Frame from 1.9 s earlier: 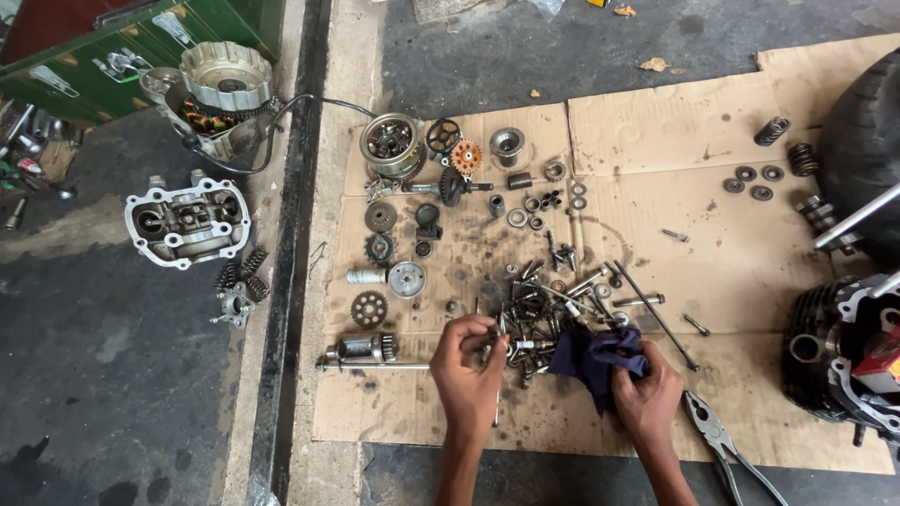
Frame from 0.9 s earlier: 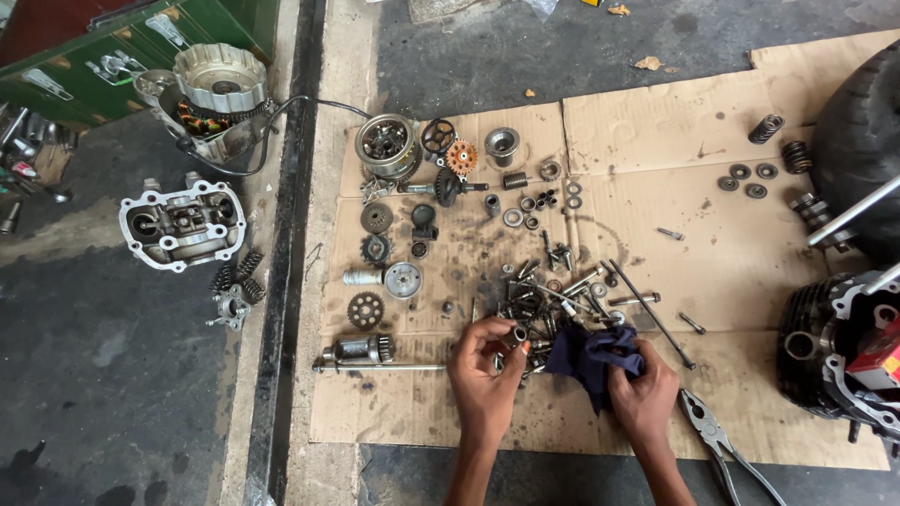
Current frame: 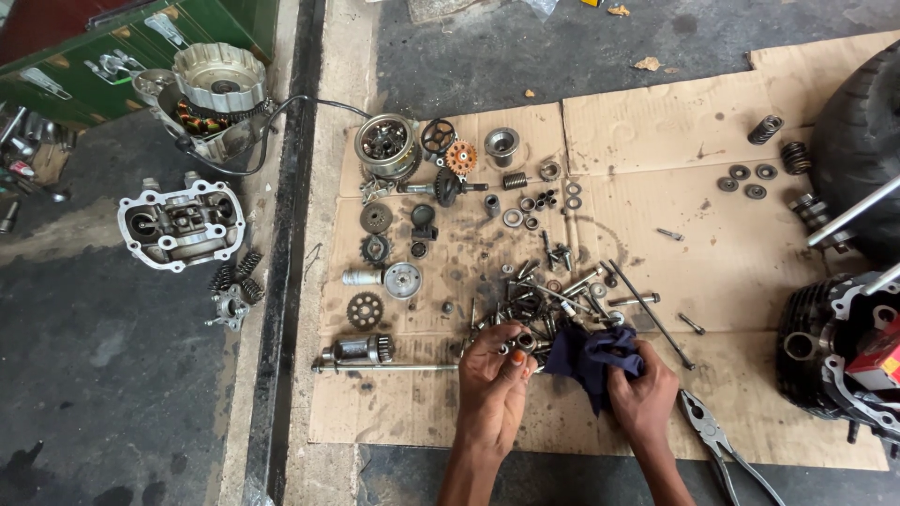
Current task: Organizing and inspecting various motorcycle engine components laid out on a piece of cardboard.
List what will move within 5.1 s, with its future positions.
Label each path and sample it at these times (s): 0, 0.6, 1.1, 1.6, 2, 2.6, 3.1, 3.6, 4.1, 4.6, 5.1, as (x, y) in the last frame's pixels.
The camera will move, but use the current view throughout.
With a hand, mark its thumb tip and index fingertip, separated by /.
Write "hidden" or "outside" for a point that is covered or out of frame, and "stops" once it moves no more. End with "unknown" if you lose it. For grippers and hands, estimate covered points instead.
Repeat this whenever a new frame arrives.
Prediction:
dark blue cloth rag: (593, 358) (594, 358) (595, 359) (595, 360) (594, 361) (595, 359) (597, 363) (596, 362) (598, 365) (598, 367) (600, 379)
small metal bushing: (525, 340) (508, 334) (500, 329) (506, 339) (506, 336) (507, 342) (515, 346) (515, 348) (467, 336) (431, 328) (403, 321)
left hand: (525, 357)/(515, 334) (495, 344)/(499, 324) (488, 335)/(498, 319) (497, 343)/(497, 338) (511, 349)/(506, 340) (507, 351)/(506, 344) (515, 356)/(511, 349) (517, 358)/(513, 347) (440, 330)/(437, 327) (426, 330)/(415, 321) (517, 368)/(508, 354)
right hand: (619, 358)/(622, 345) (621, 357)/(625, 343) (621, 356)/(626, 343) (621, 361)/(626, 347) (620, 361)/(622, 348) (622, 360)/(625, 346) (621, 361)/(627, 348) (621, 361)/(627, 348) (624, 364)/(629, 349) (624, 366)/(631, 352) (628, 372)/(637, 380)

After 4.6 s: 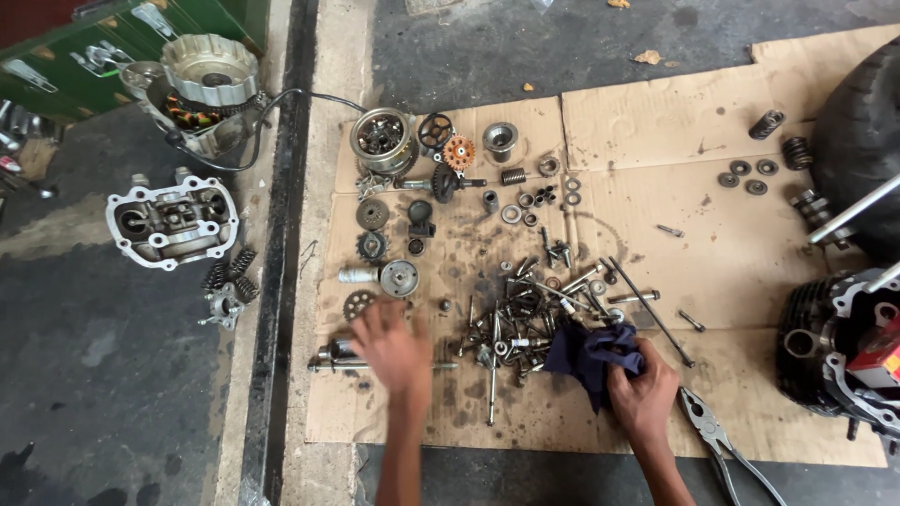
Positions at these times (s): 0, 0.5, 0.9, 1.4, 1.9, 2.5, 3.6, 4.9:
dark blue cloth rag: (593, 356) (595, 368) (606, 371) (595, 373) (596, 373) (600, 372) stops
small metal bushing: (429, 317) (402, 311) stops
thick metal washer: hidden hidden hidden hidden hidden hidden (549, 260) (584, 223)
left hand: (423, 318)/(411, 308) (512, 356)/(504, 342) (526, 346)/(516, 329) (543, 338)/(527, 325) (554, 327)/(558, 296) (557, 324)/(563, 313) (566, 266)/(556, 260) (575, 319)/(566, 302)
right hand: (620, 356)/(626, 342) (623, 361)/(632, 370) (641, 364)/(639, 362) (634, 367)/(638, 375) (624, 368)/(637, 378) (622, 364)/(635, 377) (621, 370)/(633, 379) (627, 367)/(640, 376)

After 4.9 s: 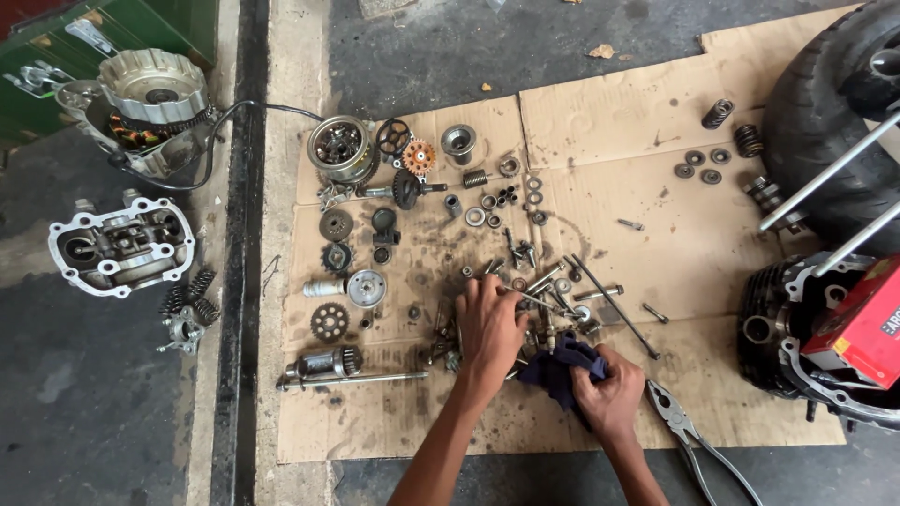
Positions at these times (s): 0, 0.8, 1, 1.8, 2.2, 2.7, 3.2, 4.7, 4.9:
long steel bolt: (462, 394) (462, 394) (462, 394) (462, 394) (463, 392) (430, 353) stops
left hand: (528, 319)/(518, 303) (518, 331)/(518, 311) (517, 332)/(515, 320) (497, 249)/(495, 244) (466, 333)/(453, 313) (426, 336)/(409, 322) (454, 358)/(444, 347) (503, 228)/(496, 220) (506, 217)/(505, 209)

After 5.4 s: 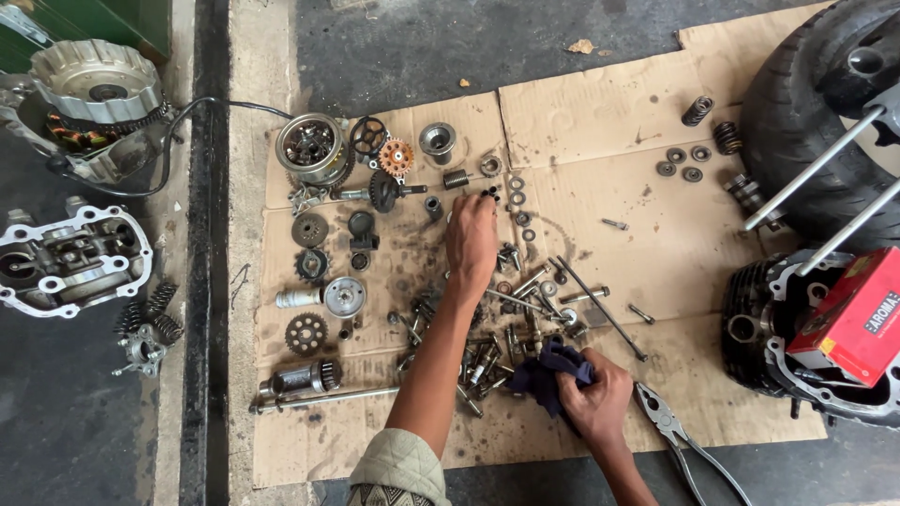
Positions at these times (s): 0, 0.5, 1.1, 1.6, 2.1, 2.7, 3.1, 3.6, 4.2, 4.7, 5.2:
dark blue cloth rag: (551, 374) (552, 376) (368, 425) (351, 421) (351, 421) (354, 424) (354, 424) (354, 422) stops
left hand: (490, 214)/(490, 205) (485, 254)/(478, 247) (365, 428)/(362, 423) (355, 423)/(330, 417) (354, 421)/(334, 417) (358, 422)/(339, 420) (360, 423)/(340, 419) stops
right hand: (565, 369)/(575, 373) (572, 371)/(582, 379) (411, 467)/(404, 430) (591, 319)/(592, 308) (539, 360)/(544, 351) (505, 226)/(504, 217) (496, 221)/(491, 212) (496, 228)/(499, 218) (494, 224)/(500, 214) (505, 217)/(504, 208) (514, 214)/(508, 203)

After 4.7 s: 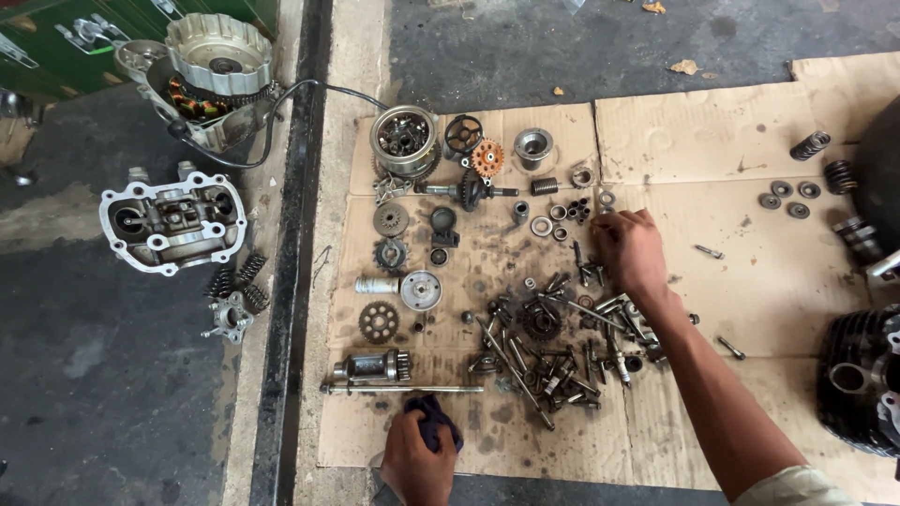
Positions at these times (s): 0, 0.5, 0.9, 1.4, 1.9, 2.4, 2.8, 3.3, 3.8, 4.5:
right hand: (598, 230)/(597, 221) (611, 229)/(606, 217) (607, 228)/(602, 214) (605, 230)/(600, 219) (602, 235)/(605, 224) (614, 245)/(612, 238) (546, 348)/(543, 313) (555, 362)/(541, 336) (515, 353)/(528, 348) (500, 298)/(499, 292)

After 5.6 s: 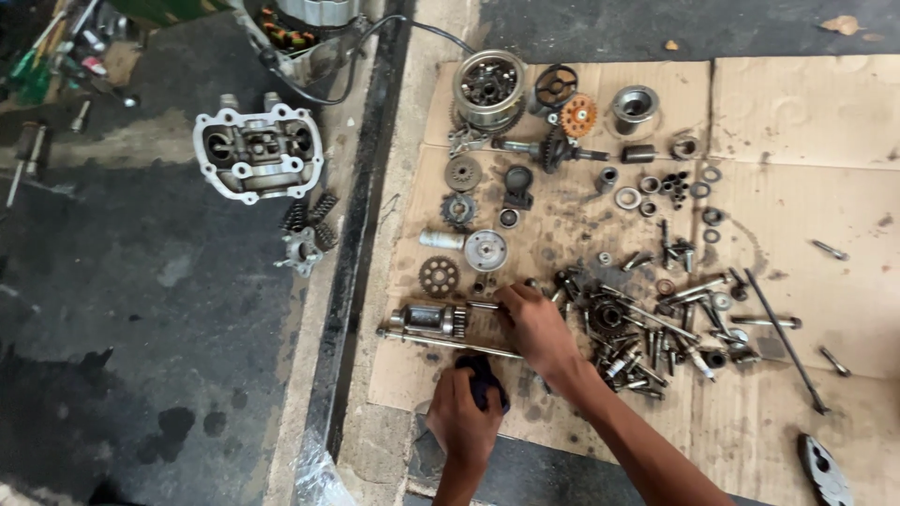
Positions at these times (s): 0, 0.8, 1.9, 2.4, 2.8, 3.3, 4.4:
spark plug: (699, 361) (691, 356) (627, 347) (554, 337) (496, 329) (497, 335) (501, 336)
left hand: (487, 388)/(471, 378) (481, 382)/(468, 375) (491, 390)/(474, 380) (494, 390)/(478, 378) (493, 390)/(474, 381) (490, 392)/(472, 384) (503, 397)/(482, 382)
right hand: (498, 314)/(498, 301) (682, 361)/(689, 349) (634, 359)/(633, 342) (535, 339)/(527, 325) (501, 319)/(496, 310) (504, 342)/(496, 323) (507, 348)/(505, 329)

